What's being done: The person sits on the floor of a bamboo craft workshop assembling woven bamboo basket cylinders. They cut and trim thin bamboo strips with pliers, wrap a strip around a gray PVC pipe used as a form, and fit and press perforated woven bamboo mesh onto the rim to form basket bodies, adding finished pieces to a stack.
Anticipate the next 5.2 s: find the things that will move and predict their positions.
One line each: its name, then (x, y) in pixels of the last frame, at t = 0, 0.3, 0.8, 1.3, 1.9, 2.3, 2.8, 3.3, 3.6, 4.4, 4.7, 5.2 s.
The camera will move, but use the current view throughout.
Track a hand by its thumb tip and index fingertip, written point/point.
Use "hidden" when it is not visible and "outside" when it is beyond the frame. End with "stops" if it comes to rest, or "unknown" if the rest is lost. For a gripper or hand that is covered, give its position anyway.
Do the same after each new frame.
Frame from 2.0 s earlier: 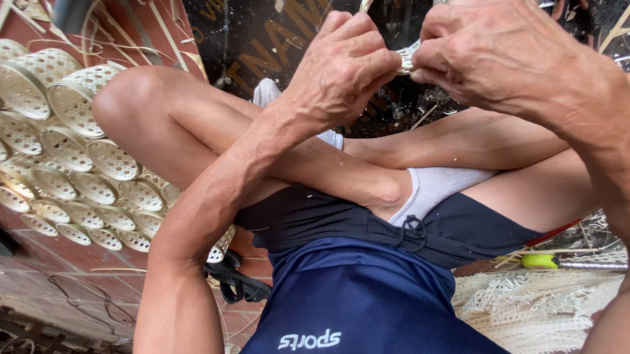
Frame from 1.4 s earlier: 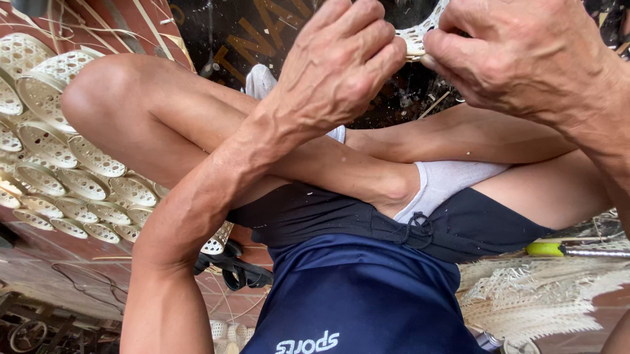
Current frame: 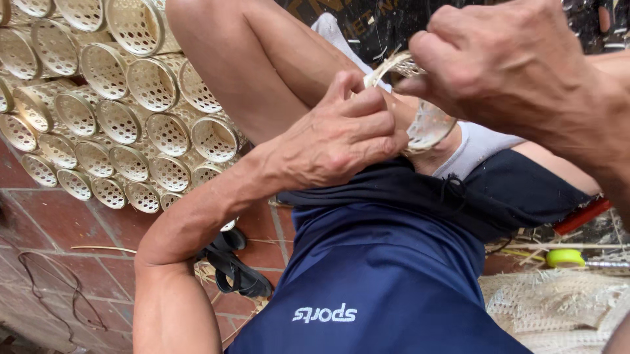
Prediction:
woven bamboo mesh cylinder: (411, 102) (373, 95) (372, 91) (371, 93) (367, 87) (363, 104) (368, 99) (369, 92) (373, 100) (369, 97) (371, 105) (370, 92)
curved bamboo rim strip: (408, 98) (373, 97) (376, 102) (376, 108) (366, 90) (361, 113) (369, 108) (369, 96) (372, 104) (371, 103) (375, 118) (374, 99)
left hand: (383, 152)/(398, 144) (361, 145)/(375, 132) (344, 139)/(356, 115) (347, 152)/(362, 123) (346, 142)/(369, 121) (338, 154)/(362, 139) (345, 153)/(368, 134) (348, 141)/(368, 126) (347, 143)/(369, 129) (346, 151)/(363, 129) (337, 164)/(348, 144) (340, 147)/(349, 130)
right hand: (415, 75)/(454, 61) (393, 136)/(386, 111) (395, 137)/(392, 123) (398, 140)/(391, 131) (421, 80)/(418, 65) (394, 92)/(393, 83) (400, 81)/(403, 63) (387, 54)/(388, 60) (402, 94)/(402, 74) (380, 149)/(386, 129) (394, 156)/(388, 141) (391, 141)/(390, 128)

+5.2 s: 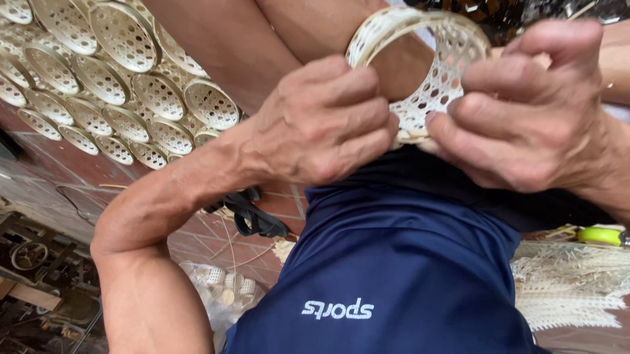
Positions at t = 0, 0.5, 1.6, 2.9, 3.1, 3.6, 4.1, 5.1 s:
woven bamboo mesh cylinder: (418, 73) (496, 19) (589, 7) stops
curved bamboo rim strip: (421, 79) (473, 17) (614, 79) outside outside outside outside hidden
red-handled pruning shears: hidden hidden hidden outside outside (625, 262) (601, 280) outside
left hand: (365, 147)/(380, 128) (419, 111)/(438, 88) (582, 185)/(602, 172) outside outside outside (613, 251)/outside outside
right hand: (436, 137)/(439, 122) (485, 111)/(498, 94) (610, 200)/outside outside outside (593, 269)/outside (607, 276)/outside (573, 226)/(582, 192)

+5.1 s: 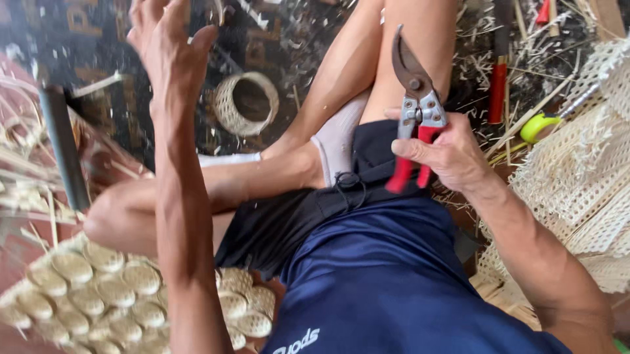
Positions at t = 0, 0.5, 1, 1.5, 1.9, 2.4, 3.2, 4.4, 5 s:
red-handled pruning shears: (418, 108) (382, 135) (272, 139) (251, 161) (247, 160) (259, 165) (274, 171) (296, 42) (435, 62)
dark gray pliers: outside outside (306, 38) (320, 108) (332, 165) (328, 177) (331, 197) hidden hidden
left hand: (209, 28)/outside (363, 140)/(366, 118) (264, 136)/(269, 111) (249, 168)/(247, 143) (261, 175)/(238, 145) (264, 171)/(269, 142) (289, 178)/(260, 156) (260, 46)/(281, 30) (378, 106)/(380, 63)
right hand: (396, 144)/(388, 124) (385, 175)/(383, 172) (334, 73)/(337, 18) unknown

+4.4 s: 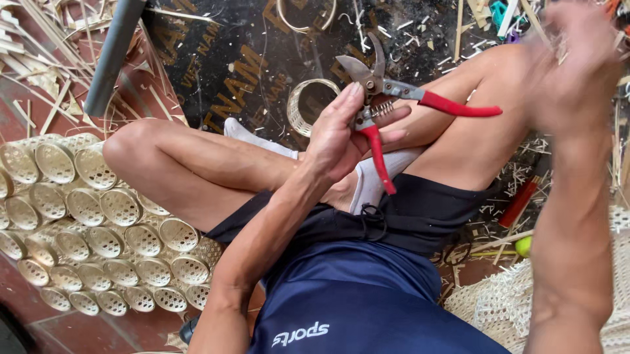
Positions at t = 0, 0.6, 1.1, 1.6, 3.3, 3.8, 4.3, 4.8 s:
woven bamboo mesh cylinder: (313, 107) (313, 107) (313, 107) (313, 107) (313, 107) (328, 104) stops
curved bamboo rim strip: (306, 10) (306, 10) (306, 10) (306, 10) hidden (324, 103) stops
red-handled pruning shears: (386, 100) (487, 180) (618, 183) (569, 181) hidden hidden hidden hidden
left hand: (355, 87)/(378, 83) (430, 193)/(446, 157) (71, 186)/(69, 174) (82, 198)/(96, 176) (288, 95)/(290, 76) (324, 148)/(326, 130) (321, 145)/(325, 131) (323, 133)/(324, 127)

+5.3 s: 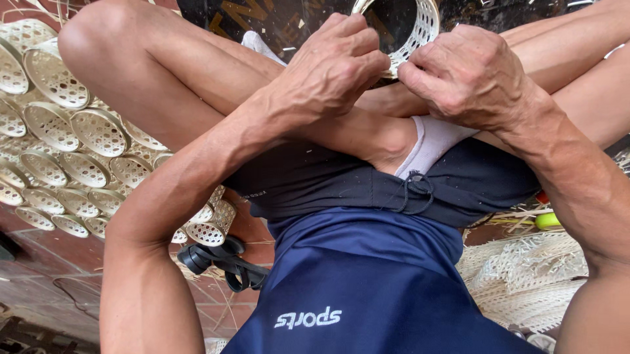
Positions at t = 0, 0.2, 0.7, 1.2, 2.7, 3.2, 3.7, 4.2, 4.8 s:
woven bamboo mesh cylinder: (398, 32) (396, 35) (394, 33) (393, 30) (387, 25) (369, 142) (374, 158) (381, 138) (383, 126)
curved bamboo rim strip: (396, 33) (391, 36) (392, 33) (394, 22) (386, 33) (351, 158) (360, 172) (373, 132) (385, 122)
left hand: (372, 77)/(375, 72) (367, 69)/(375, 59) (359, 85)/(368, 75) (359, 79)/(358, 75) (356, 80)/(364, 62) (341, 193)/(358, 173) (350, 208)/(369, 189) (346, 196)/(356, 177) (344, 197)/(351, 180)
right hand: (421, 81)/(411, 66) (405, 73)/(398, 63) (405, 73)/(401, 71) (397, 71)/(398, 65) (403, 67)/(406, 66) (403, 185)/(386, 170) (401, 200)/(391, 189) (425, 184)/(405, 171) (412, 186)/(416, 177)

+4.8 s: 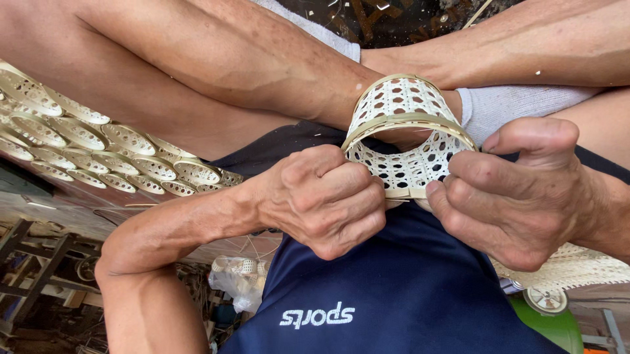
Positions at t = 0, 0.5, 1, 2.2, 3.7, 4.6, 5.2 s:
woven bamboo mesh cylinder: (408, 137) (403, 138) (402, 140) (419, 115) (406, 177) (392, 166) outside
curved bamboo rim strip: (409, 155) (405, 157) (404, 161) (419, 119) (429, 197) (390, 169) outside
left hand: (351, 212)/(360, 198) (351, 214)/(345, 205) (353, 218)/(359, 201) (385, 178)/(409, 160) (395, 192)/(413, 178) (375, 145)/(368, 140) outside
right hand: (438, 200)/(444, 191) (445, 205)/(437, 185) (446, 206)/(433, 191) (452, 168)/(441, 153) (479, 159)/(506, 192) (430, 167)/(437, 146) outside

